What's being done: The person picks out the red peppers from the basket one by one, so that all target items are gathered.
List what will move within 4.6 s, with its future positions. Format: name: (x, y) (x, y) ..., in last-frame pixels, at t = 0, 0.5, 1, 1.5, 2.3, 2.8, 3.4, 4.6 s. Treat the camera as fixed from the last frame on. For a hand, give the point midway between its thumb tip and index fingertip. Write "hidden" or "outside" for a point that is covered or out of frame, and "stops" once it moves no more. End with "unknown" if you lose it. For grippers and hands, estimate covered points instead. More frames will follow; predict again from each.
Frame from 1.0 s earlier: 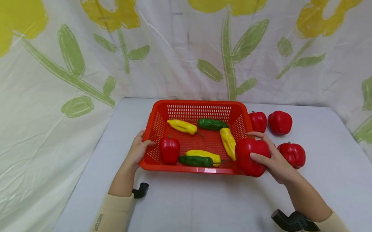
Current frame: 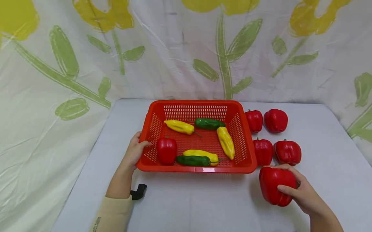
red bell pepper: (277, 186) (272, 190) (270, 192) (270, 193) (270, 194) (266, 194) stops
right hand: (272, 176) (265, 181) (262, 183) (263, 183) (269, 179) (288, 167) (271, 146) (221, 131)

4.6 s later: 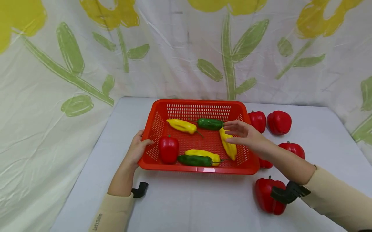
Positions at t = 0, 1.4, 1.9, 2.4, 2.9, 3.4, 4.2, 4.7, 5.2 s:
red bell pepper: (169, 150) (169, 150) (169, 150) (169, 150) (168, 150) (168, 150) (166, 147) (166, 145) (169, 140)
right hand: (224, 132) (182, 128) (171, 125) (166, 134) (164, 139) (164, 143) (157, 140) (156, 141) (160, 134)

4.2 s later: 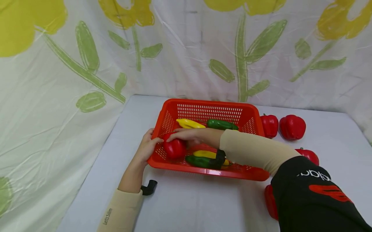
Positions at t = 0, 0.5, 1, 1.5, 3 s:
red bell pepper: (175, 147) (175, 145) (178, 139) (188, 133) (228, 135)
right hand: (166, 139) (166, 140) (169, 133) (178, 128) (219, 127)

